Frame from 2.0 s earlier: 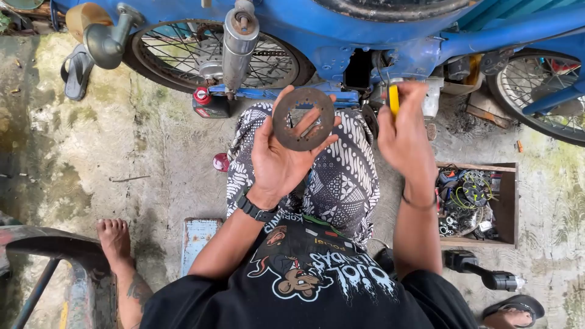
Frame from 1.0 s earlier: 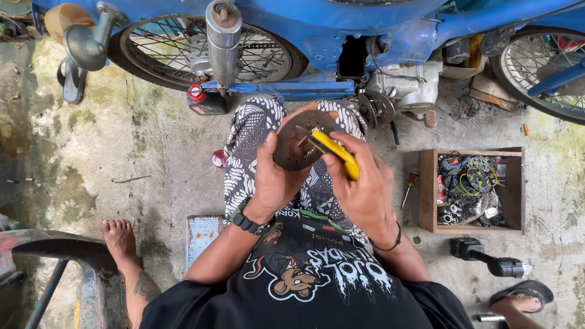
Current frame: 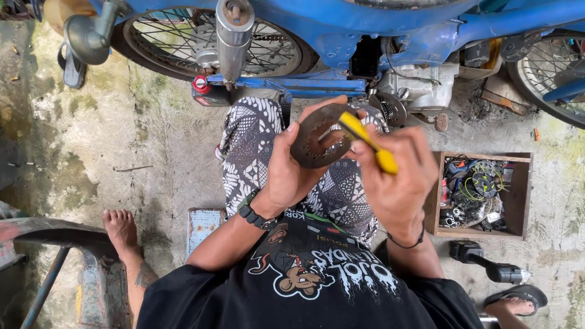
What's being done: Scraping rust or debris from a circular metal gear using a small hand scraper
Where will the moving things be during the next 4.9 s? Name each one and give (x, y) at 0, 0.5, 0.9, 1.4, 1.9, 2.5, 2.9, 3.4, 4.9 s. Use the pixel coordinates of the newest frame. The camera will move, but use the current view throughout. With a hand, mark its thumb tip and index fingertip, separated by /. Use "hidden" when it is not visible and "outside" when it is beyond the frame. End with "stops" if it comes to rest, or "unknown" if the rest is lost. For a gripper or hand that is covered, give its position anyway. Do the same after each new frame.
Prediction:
rusty toothed metal ring disc: (324, 135) (346, 112) (348, 156) (338, 167) (334, 171) (336, 171) (336, 171) (337, 173) (342, 163)
yellow utility knife scraper: (366, 140) (386, 123) (386, 166) (363, 181) (355, 186) (376, 177) (355, 186) (374, 182) (374, 178)
left hand: (292, 121)/(341, 96) (315, 89)/(361, 68) (320, 142)/(370, 122) (309, 153)/(356, 133) (306, 152)/(353, 136) (307, 155)/(356, 138) (306, 157)/(354, 139) (308, 161)/(355, 143) (313, 152)/(349, 132)
right hand: (359, 139)/(372, 131) (376, 123)/(389, 116) (376, 165)/(390, 157) (353, 183)/(371, 176) (345, 189)/(360, 183) (367, 175)/(383, 169) (349, 190)/(366, 189) (365, 183)/(382, 183) (366, 179)/(380, 171)

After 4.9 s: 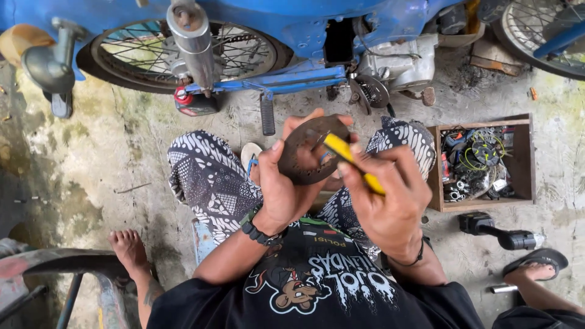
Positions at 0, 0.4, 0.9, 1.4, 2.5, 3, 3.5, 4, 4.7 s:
rusty toothed metal ring disc: (314, 150) (314, 154) (318, 151) (330, 133) (339, 72) (333, 79) (320, 69) (325, 79) (337, 83)
yellow utility knife scraper: (352, 161) (358, 157) (356, 160) (367, 140) (377, 81) (373, 79) (372, 68) (363, 87) (362, 96)
left hand: (281, 142)/(317, 116) (278, 142)/(323, 117) (286, 142)/(337, 112) (297, 120)/(352, 95) (292, 50)/(361, 42) (298, 56)/(357, 46) (282, 48)/(333, 30) (288, 61)/(359, 45) (297, 65)/(359, 47)
right hand: (345, 164)/(357, 153) (349, 156)/(362, 149) (344, 160)/(360, 151) (358, 143)/(374, 132) (372, 82)/(393, 85) (369, 83)/(384, 72) (367, 69)/(385, 60) (357, 89)/(377, 86) (357, 102)/(378, 93)

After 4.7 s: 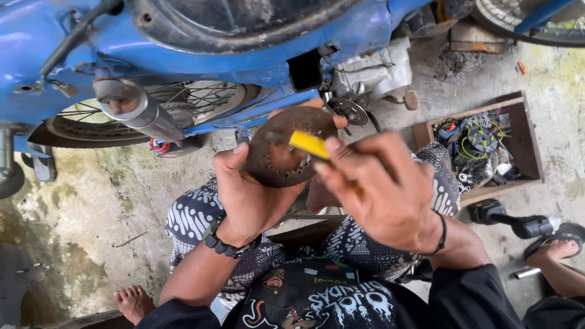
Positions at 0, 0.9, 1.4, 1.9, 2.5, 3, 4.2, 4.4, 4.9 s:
rusty toothed metal ring disc: (292, 146) (295, 150) (299, 146) (292, 142) (276, 134) (281, 139) (277, 141) stops
yellow utility knife scraper: (322, 153) (322, 164) (320, 163) (314, 161) (298, 169) (300, 159) (285, 174) (295, 157) (290, 158)
left hand: (244, 141)/(309, 101) (253, 146)/(320, 107) (254, 143)/(325, 101) (251, 141)/(319, 98) (234, 123)/(294, 86) (241, 131)/(299, 90) (235, 137)/(290, 95) (237, 138)/(288, 99) (235, 141)/(289, 100)
right hand: (319, 159)/(337, 148) (318, 171)/(330, 156) (321, 168)/(329, 155) (312, 167)/(324, 154) (304, 185)/(301, 171) (308, 173)/(290, 147) (294, 185)/(276, 155) (299, 165)/(288, 134) (295, 164)/(284, 133)

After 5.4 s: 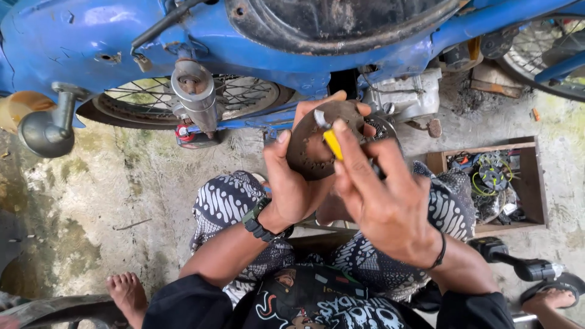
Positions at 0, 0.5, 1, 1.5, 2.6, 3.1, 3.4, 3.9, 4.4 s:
rusty toothed metal ring disc: (324, 140) (319, 133) (328, 112) (336, 113) (286, 124) (283, 126) (280, 126) stops
yellow utility knife scraper: (338, 151) (347, 165) (399, 124) (405, 116) (340, 171) (333, 179) (326, 182) (334, 175) (338, 173)
left hand: (289, 131)/(342, 96) (268, 120)/(335, 83) (278, 96)/(331, 61) (296, 113)/(335, 62) (236, 114)/(294, 73) (233, 117)/(290, 79) (231, 115)/(287, 79) (227, 121)/(284, 83) (226, 121)/(280, 83)
right hand: (342, 158)/(340, 125) (352, 167)/(347, 137) (363, 139)/(389, 119) (366, 131)/(392, 115) (329, 166)/(338, 158) (321, 176)/(335, 172) (320, 179)/(322, 167) (323, 170)/(334, 167) (325, 166)/(341, 169)

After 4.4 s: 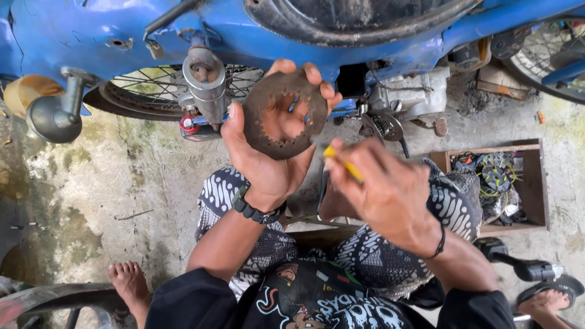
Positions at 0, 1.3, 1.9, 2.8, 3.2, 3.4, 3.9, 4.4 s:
yellow utility knife scraper: (344, 164) (345, 159) (342, 159) (345, 156) (345, 154) stops
right hand: (330, 157)/(347, 159) (332, 149)/(348, 152) (328, 153)/(347, 157) (329, 147)/(351, 155) (333, 149)/(342, 145) (333, 144)/(347, 142) (330, 147)/(339, 140) (328, 143)/(345, 142)

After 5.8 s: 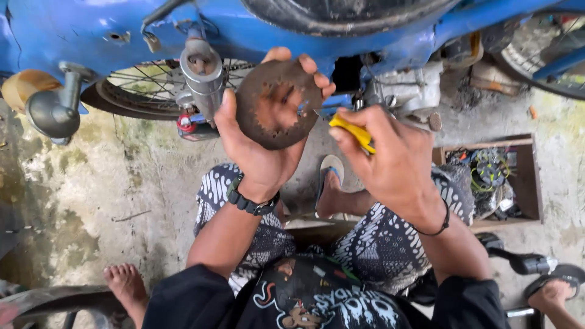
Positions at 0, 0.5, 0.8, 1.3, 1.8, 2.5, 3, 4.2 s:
rusty toothed metal ring disc: (279, 104) (287, 92) (300, 99) (316, 98) (277, 35) outside (244, 25) (248, 51)
yellow utility knife scraper: (354, 133) (378, 109) (397, 123) (393, 117) (366, 81) (361, 38) hidden hidden
left hand: (227, 94)/(284, 54) (241, 86)/(289, 39) (240, 95)/(304, 37) (253, 86)/(333, 35) (206, 29)/outside outside (188, 31)/outside (203, 64)/outside
right hand: (336, 131)/(351, 118) (365, 95)/(363, 92) (374, 112)/(378, 111) (358, 115)/(378, 111) (328, 71)/(347, 81) (325, 20)/(345, 29) (294, 53)/(317, 67) (292, 71)/(309, 76)

